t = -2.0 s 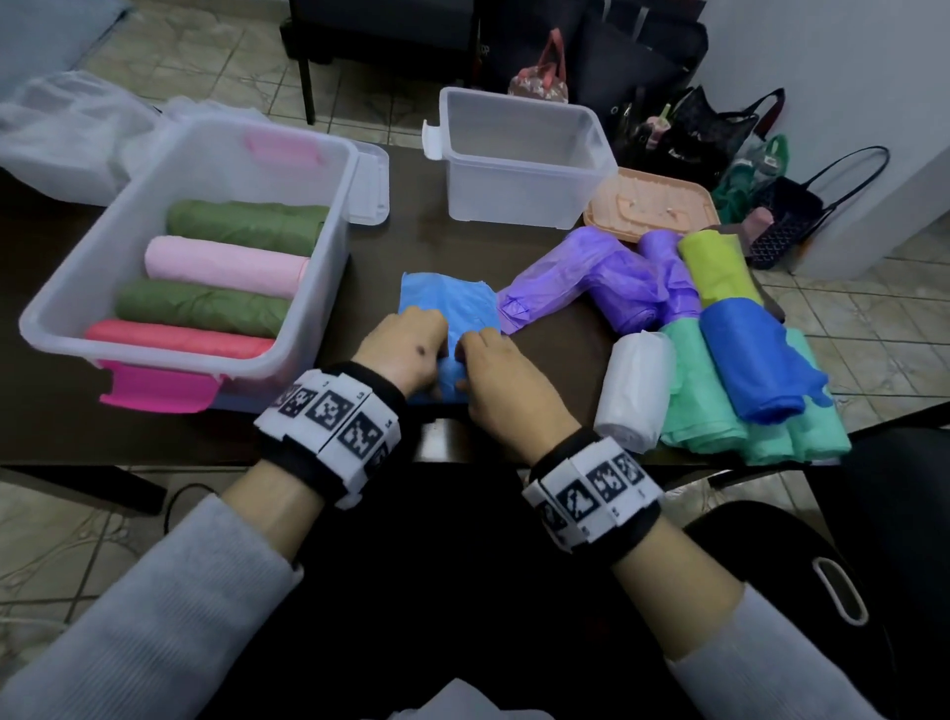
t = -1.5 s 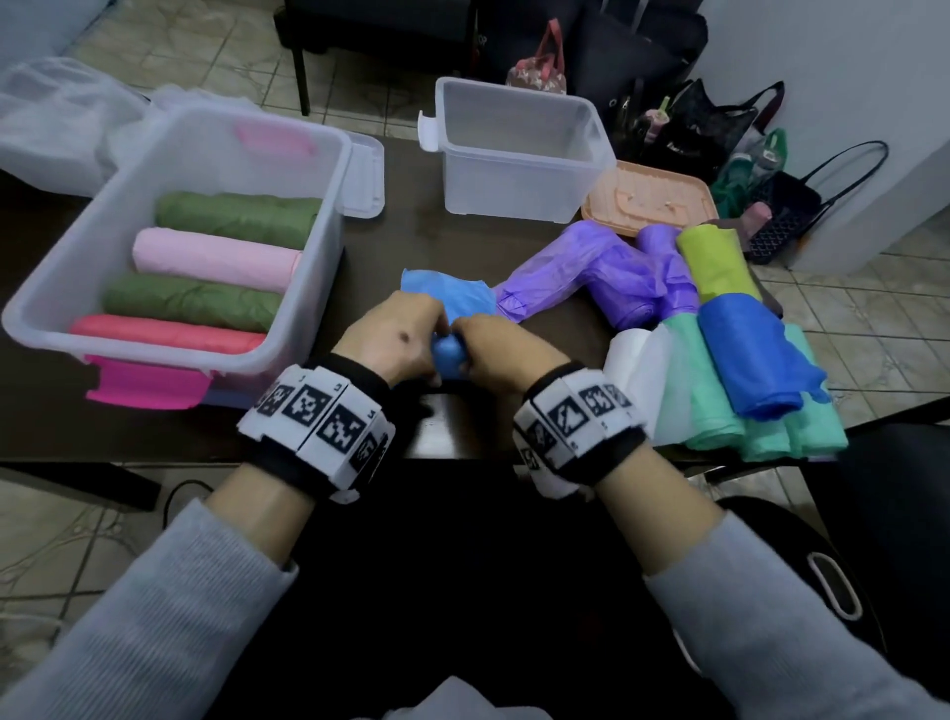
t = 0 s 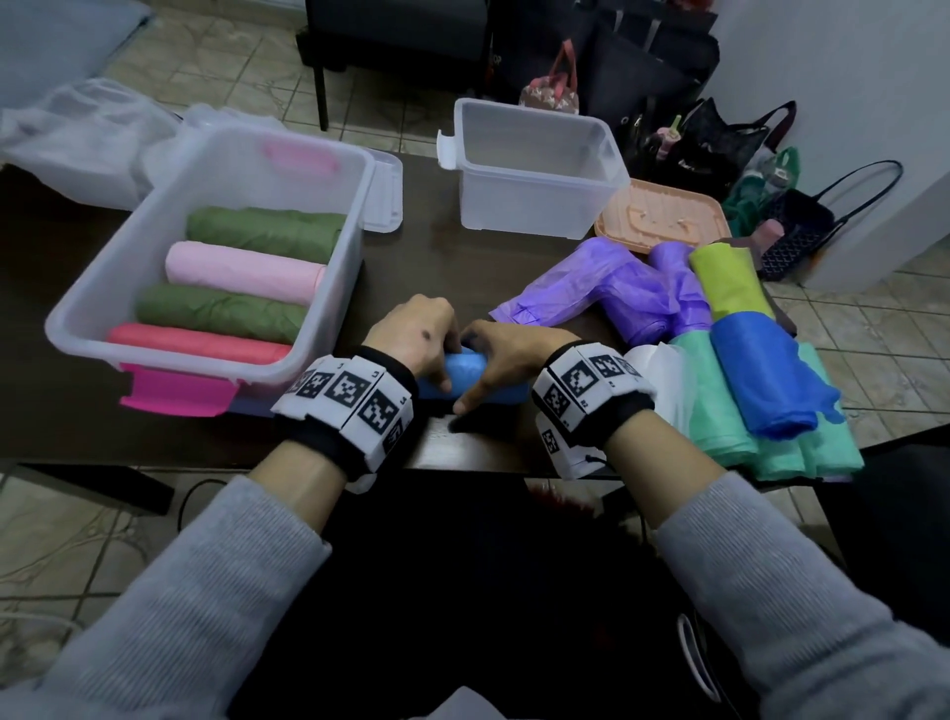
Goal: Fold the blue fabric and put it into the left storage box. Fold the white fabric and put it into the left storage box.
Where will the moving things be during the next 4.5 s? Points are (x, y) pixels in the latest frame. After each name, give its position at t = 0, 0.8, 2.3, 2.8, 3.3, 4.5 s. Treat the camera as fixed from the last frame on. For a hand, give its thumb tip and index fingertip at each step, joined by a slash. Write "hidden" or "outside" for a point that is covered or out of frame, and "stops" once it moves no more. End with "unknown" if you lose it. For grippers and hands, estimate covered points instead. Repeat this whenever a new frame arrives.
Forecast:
light blue fabric roll: (466, 373) (471, 382) (237, 166) (218, 169) (271, 197) (271, 197)
left hand: (445, 394)/(459, 351) (441, 400)/(467, 364) (141, 105)/(168, 158) (120, 100)/(130, 152) (152, 104)/(183, 149) outside
right hand: (458, 414)/(463, 351) (444, 410)/(473, 383) (226, 187)/(256, 132) (216, 181)/(180, 134) (307, 115)/(299, 30) (405, 204)/(419, 245)

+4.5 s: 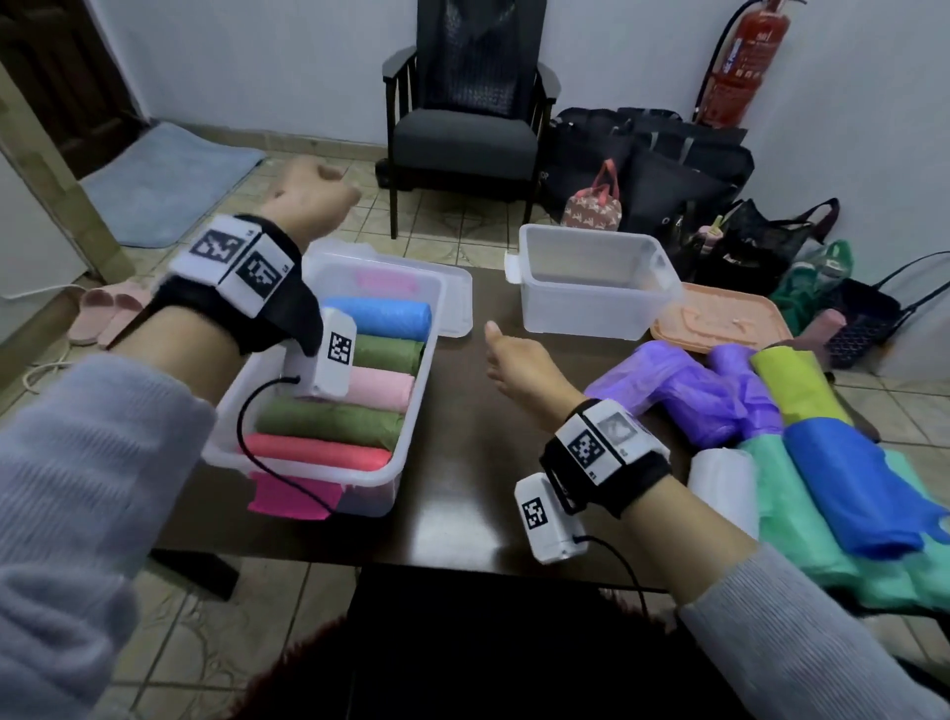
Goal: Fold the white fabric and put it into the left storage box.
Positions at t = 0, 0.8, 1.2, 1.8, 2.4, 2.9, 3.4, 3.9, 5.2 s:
white fabric roll: (724, 487) (697, 509) (560, 465) (559, 435) (590, 466) (572, 458) (582, 465) (545, 461) (550, 492)
left hand: (360, 183)/(341, 174) (556, 471)/(525, 428) (527, 487)/(520, 438) (520, 401)/(523, 405) (561, 468)/(566, 495) (545, 426)/(523, 441) (574, 410)/(561, 408) (521, 387)/(504, 358) (561, 464)/(557, 405)
right hand: (483, 323)/(496, 358) (674, 486)/(704, 453) (556, 422)/(597, 415) (617, 441)/(591, 441) (593, 421)/(577, 387) (560, 507)/(557, 453) (552, 530)/(553, 488) (557, 535)/(534, 501) (548, 581)/(539, 507)

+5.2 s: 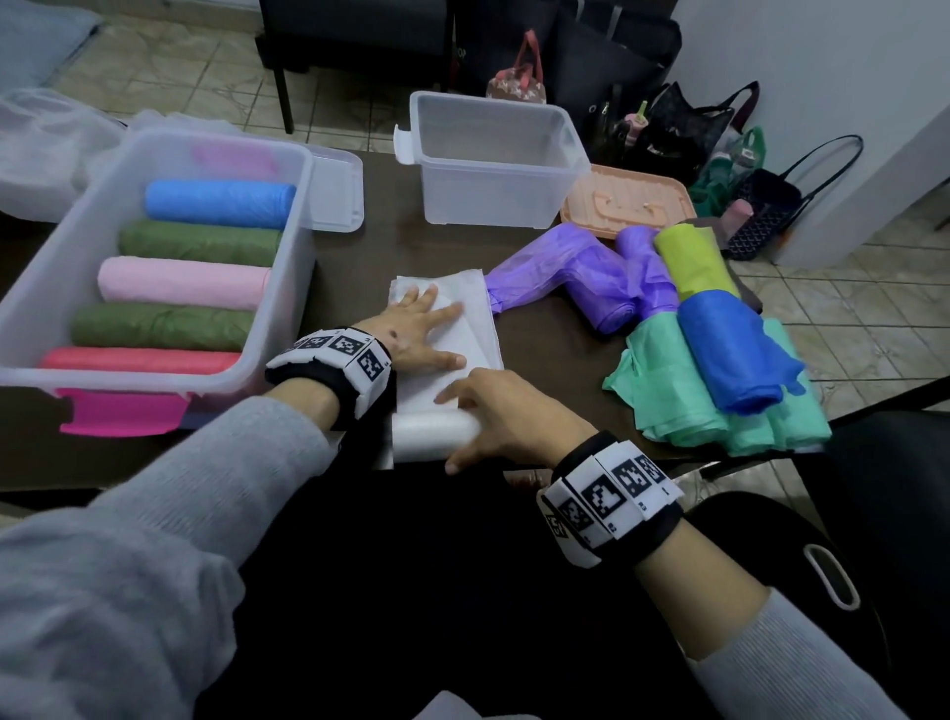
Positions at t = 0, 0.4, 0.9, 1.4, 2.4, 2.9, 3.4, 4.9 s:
white fabric roll: (441, 383) (444, 377) (446, 338) (460, 378) (462, 352) (454, 373) (444, 400) (383, 259)
left hand: (463, 358)/(459, 298) (436, 348)/(450, 340) (447, 428)/(440, 376) (454, 427)/(448, 404) (446, 382)/(448, 362) (429, 404)/(445, 374) (431, 419)/(431, 394) (120, 164)/(126, 130)
right hand: (444, 469)/(436, 401) (439, 422)/(446, 391) (447, 389)/(453, 368) (468, 428)/(459, 398) (467, 385)/(463, 364) (465, 402)/(462, 376) (449, 446)/(453, 395) (358, 279)/(395, 285)

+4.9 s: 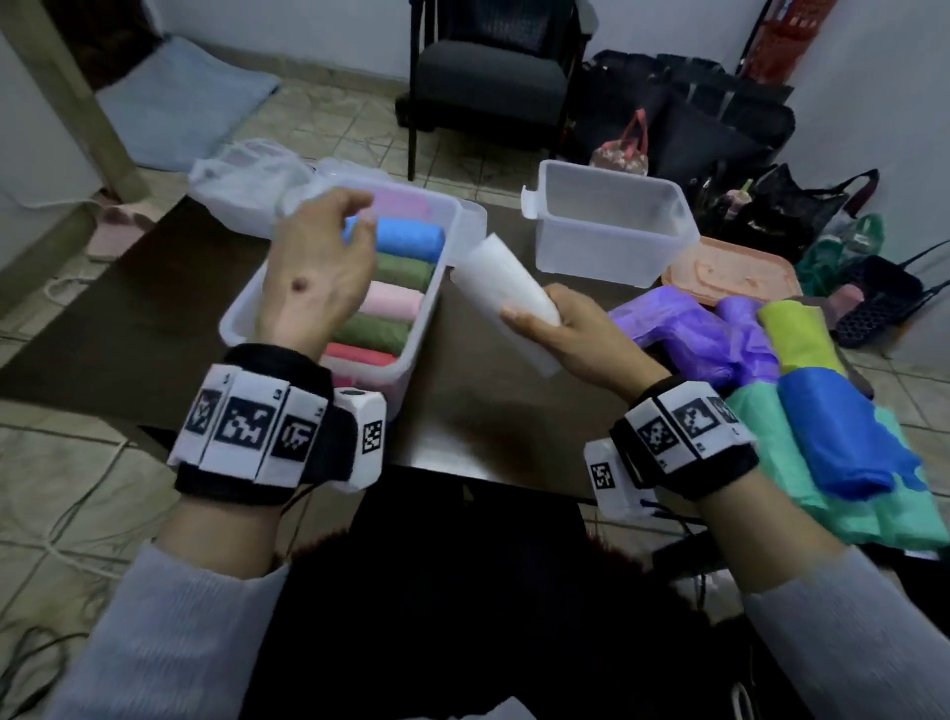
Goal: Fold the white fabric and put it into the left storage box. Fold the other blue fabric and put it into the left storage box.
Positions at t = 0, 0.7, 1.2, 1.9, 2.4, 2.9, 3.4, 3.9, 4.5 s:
white fabric roll: (506, 297) (318, 304) (317, 314) (329, 318) stops
dark blue fabric roll: (840, 430) (840, 430) (840, 430) (840, 430) (794, 398) (803, 362) (572, 331) (546, 370) (534, 373)
left hand: (364, 205)/(365, 182) (266, 267)/(279, 297) (264, 283)/(268, 280) (558, 293)/(545, 264) (592, 407)/(573, 364) (591, 407)/(572, 364) (509, 312)/(541, 353) (547, 349)/(511, 365) (531, 308)/(521, 295)
right hand: (503, 310)/(526, 319) (309, 315)/(322, 272) (317, 317)/(310, 275) (660, 326)/(679, 296) (797, 418)/(850, 391) (796, 372)/(864, 327) (596, 321)/(612, 297) (588, 397)/(591, 337) (563, 441)/(549, 391)

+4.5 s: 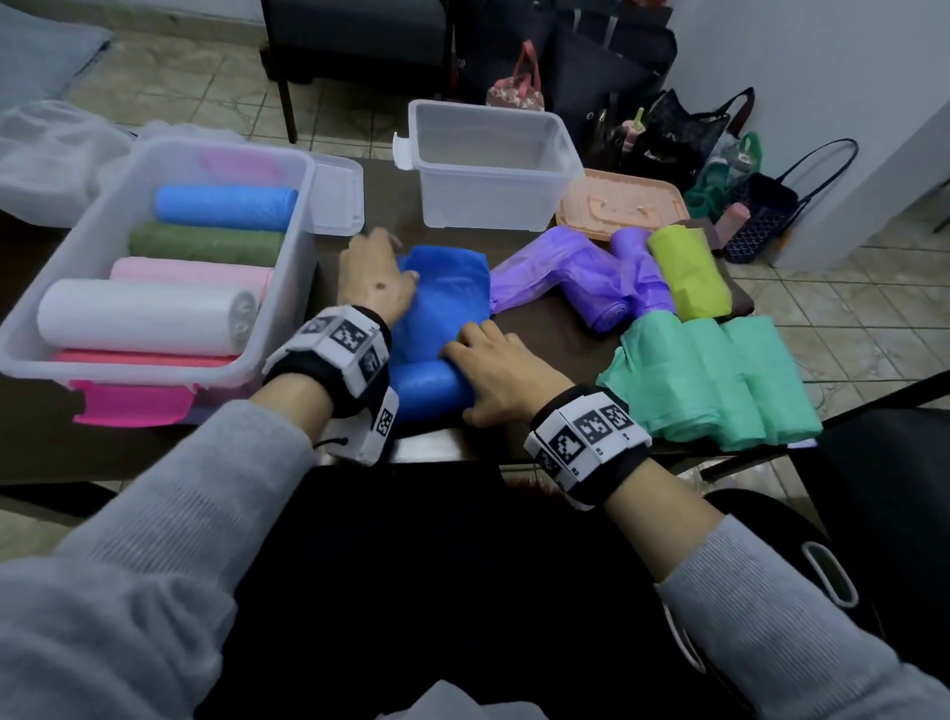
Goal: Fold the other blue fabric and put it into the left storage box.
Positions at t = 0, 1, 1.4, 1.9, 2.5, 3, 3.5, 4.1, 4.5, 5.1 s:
dark blue fabric roll: (436, 338) (433, 361) (433, 362) (437, 353) (447, 340) (448, 337) (448, 353) (449, 353) (442, 377) (447, 365)
left hand: (412, 270)/(400, 257) (458, 353)/(441, 297) (455, 353)/(440, 288) (447, 344)/(434, 294) (436, 350)/(441, 350) (441, 400)/(446, 343) (439, 378)/(441, 344) (434, 382)/(444, 343) (430, 389)/(433, 347) (422, 382)/(432, 344)
right hand: (465, 406)/(445, 356) (452, 433)/(440, 386) (449, 434)/(444, 389) (444, 423)/(448, 372) (447, 380)/(455, 355) (446, 369)/(458, 339) (451, 397)/(455, 360) (451, 368)/(450, 337) (439, 415)/(444, 366) (428, 400)/(444, 347)

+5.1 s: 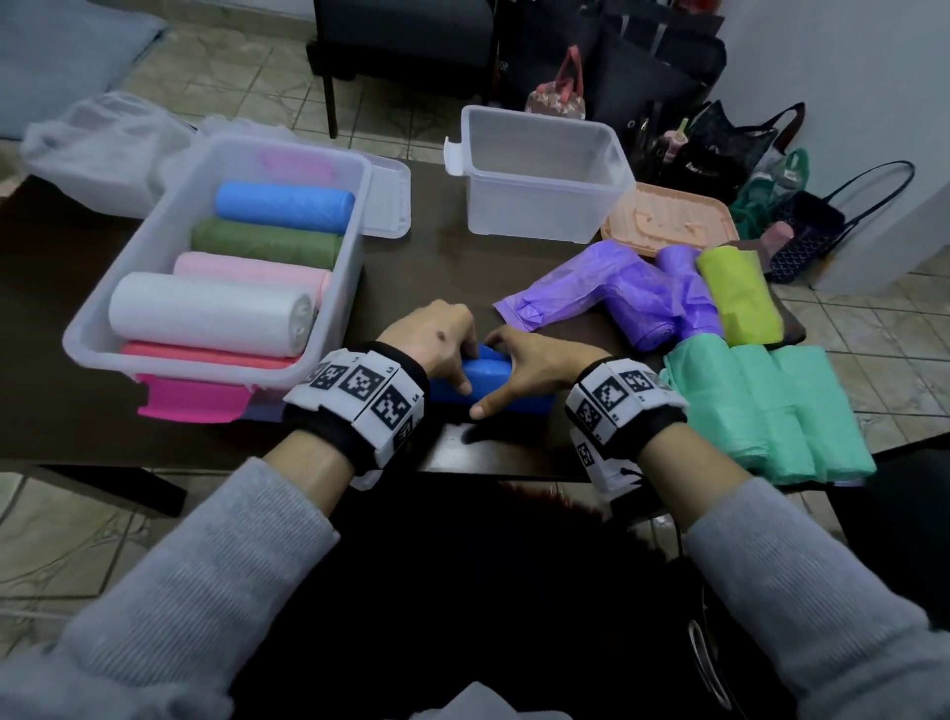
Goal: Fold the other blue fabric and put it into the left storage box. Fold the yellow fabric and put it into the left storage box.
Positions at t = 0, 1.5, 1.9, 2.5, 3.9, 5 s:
dark blue fabric roll: (484, 374) (245, 265) stops
yellow fabric roll: (739, 294) (739, 294) (739, 294) (739, 294) (717, 288) (519, 273)
left hand: (465, 393)/(476, 354) (168, 208)/(169, 198) (167, 206)/(165, 200) (184, 216)/(175, 210) (600, 381)/(568, 331) (489, 386)/(438, 312)
right hand: (471, 411)/(486, 357) (186, 232)/(237, 249) (199, 245)/(206, 229) (206, 211)/(212, 180) (725, 324)/(742, 321) (545, 299)/(571, 276)

